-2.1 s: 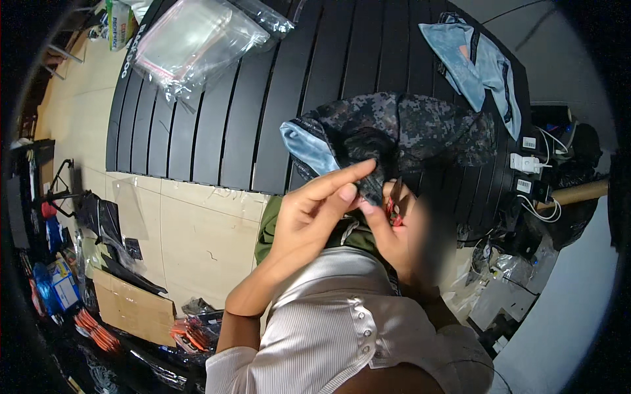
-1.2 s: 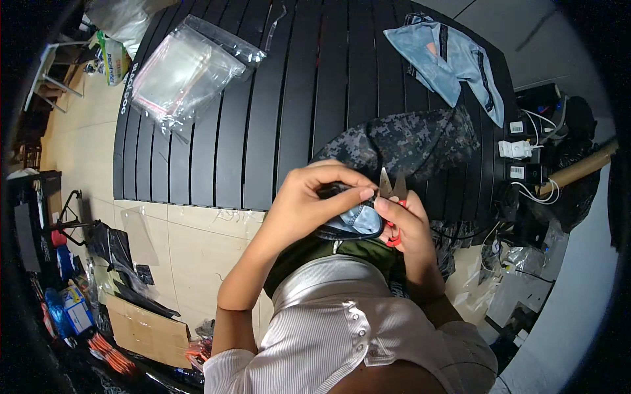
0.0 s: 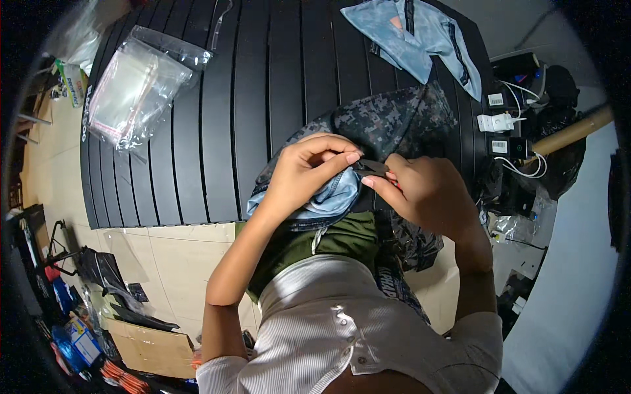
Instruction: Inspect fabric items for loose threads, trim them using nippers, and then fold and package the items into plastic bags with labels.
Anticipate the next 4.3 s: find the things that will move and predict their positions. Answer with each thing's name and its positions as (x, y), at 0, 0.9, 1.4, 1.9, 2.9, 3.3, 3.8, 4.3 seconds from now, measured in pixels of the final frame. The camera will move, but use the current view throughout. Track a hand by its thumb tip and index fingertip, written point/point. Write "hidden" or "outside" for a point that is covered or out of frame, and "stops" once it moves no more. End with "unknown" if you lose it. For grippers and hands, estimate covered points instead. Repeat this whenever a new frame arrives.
camouflage fabric neck gaiter: (375, 133) (374, 133) (365, 127) (354, 146) (323, 131) (283, 130) (286, 129) (294, 131)
red thread nippers: (383, 171) (390, 173) (386, 182) (425, 155) (477, 118) (448, 166) (463, 212) (422, 227)
left hand: (350, 158)/(353, 153) (357, 164)/(363, 160) (365, 170)/(370, 170) (251, 163)/(250, 155) (181, 166)/(167, 152) (393, 169)/(379, 162) (378, 161)/(376, 166) (389, 172)/(386, 182)
right hand: (377, 187)/(401, 182) (379, 184)/(409, 186) (369, 191)/(394, 190) (413, 177)/(428, 180) (455, 118)/(456, 115) (418, 174)/(398, 154) (468, 195)/(435, 179) (396, 220)/(414, 224)

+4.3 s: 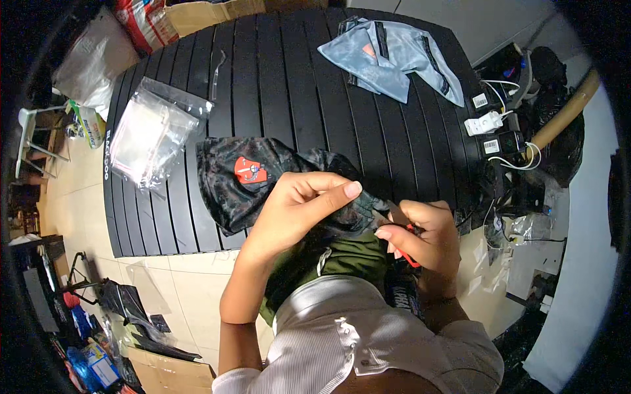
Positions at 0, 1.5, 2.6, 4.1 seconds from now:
camouflage fabric neck gaiter: (281, 165) (288, 170) (288, 179) (289, 179)
red thread nippers: (402, 234) (411, 231) (422, 201) (404, 190)
left hand: (355, 188)/(358, 198) (365, 194)/(365, 203) (374, 210)/(375, 200) (363, 171)/(374, 174)
right hand: (375, 231)/(396, 233) (392, 252)/(397, 225) (387, 196)/(387, 196) (405, 195)/(407, 182)

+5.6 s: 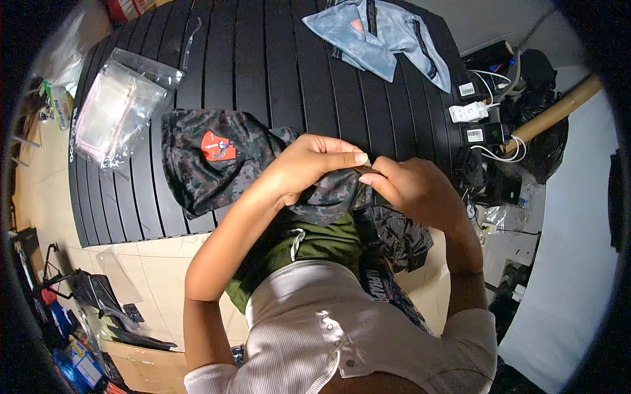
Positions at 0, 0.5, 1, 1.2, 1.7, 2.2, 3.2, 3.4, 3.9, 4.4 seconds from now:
camouflage fabric neck gaiter: hidden (261, 156) (261, 155) (261, 155) (261, 156) (279, 176) (264, 162) (265, 162) (260, 167) (250, 165)
red thread nippers: (371, 170) (373, 172) (378, 176) (377, 175) (378, 176) (405, 162) (411, 160) (425, 175) stops
right hand: (370, 182)/(385, 178) (373, 181)/(388, 184) (376, 184)/(389, 187) (374, 185)/(387, 184) (375, 183)/(386, 184) (399, 177)/(403, 170) (409, 149)/(422, 144) (367, 187)/(374, 174) (371, 201)/(374, 181) (343, 178)/(351, 170)

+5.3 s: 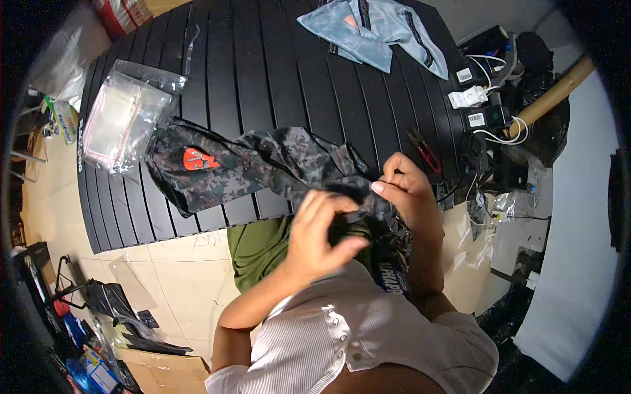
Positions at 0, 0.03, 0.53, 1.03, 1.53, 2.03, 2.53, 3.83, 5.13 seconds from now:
camouflage fabric neck gaiter: (271, 163) (269, 163) (253, 164) (254, 162) (250, 167) (276, 166) (267, 145) (276, 146) (285, 136)
left hand: (365, 238)/(349, 211) (370, 238)/(347, 206) (319, 189)/(328, 176) (321, 186)/(325, 187) (323, 184)/(321, 166) (242, 172)/(226, 164) (103, 197)/(112, 193) (166, 187)/(175, 192) (131, 172)/(131, 146)
right hand: (374, 183)/(394, 187) (374, 183)/(388, 185) (353, 182)/(354, 169) (357, 167)/(361, 182) (384, 148)/(380, 158) (381, 159)/(384, 135) (460, 97)/(443, 68) (401, 118)/(397, 111) (444, 84)/(440, 71)

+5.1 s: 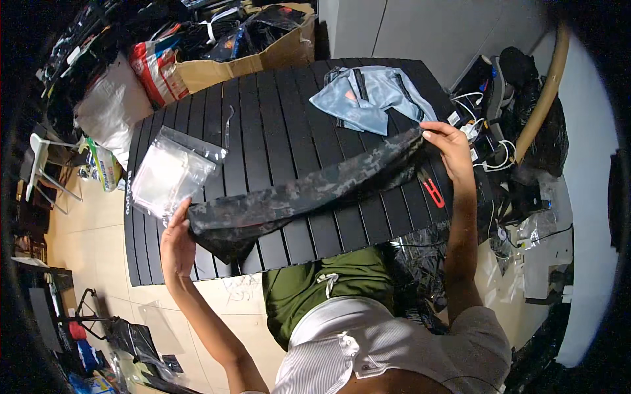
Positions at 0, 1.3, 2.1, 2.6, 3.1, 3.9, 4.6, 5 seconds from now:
camouflage fabric neck gaiter: (308, 195) (283, 161) (275, 97) (311, 209) (309, 218) (295, 204) (297, 151) (304, 170)
left hand: (186, 219)/(185, 200) (129, 183)/(129, 174) (136, 175)/(141, 170) (226, 275)/(224, 271) (228, 261)/(226, 256) (210, 230)/(208, 225) (141, 156)/(146, 155) (175, 235)/(175, 231)
right hand: (427, 134)/(422, 124) (447, 100)/(439, 96) (459, 92)/(452, 88) (429, 215)/(425, 207) (428, 218)/(425, 212) (404, 173)/(405, 171) (444, 86)/(437, 83) (446, 155)/(440, 151)

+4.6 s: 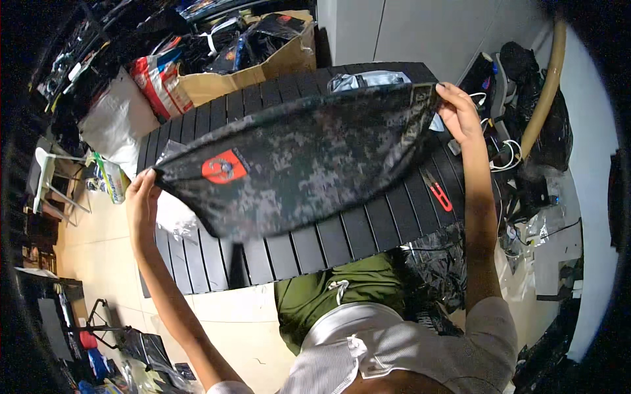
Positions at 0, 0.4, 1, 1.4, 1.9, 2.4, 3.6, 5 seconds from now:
camouflage fabric neck gaiter: (301, 163) (309, 181) (322, 205) (319, 200) (314, 202) (317, 200) (309, 171) (332, 199)
left hand: (147, 173)/(151, 171) (184, 248)/(185, 244) (207, 223)/(208, 222) (211, 206)/(211, 210) (215, 208)/(211, 211) (249, 215)/(240, 199) (241, 165)/(274, 135) (233, 218)/(229, 215)
right hand: (444, 87)/(437, 85) (450, 157)/(443, 153) (414, 158)/(412, 157) (404, 150)/(407, 150) (391, 163)/(389, 151) (403, 173)/(415, 173) (405, 175)/(381, 161) (425, 177)/(420, 171)

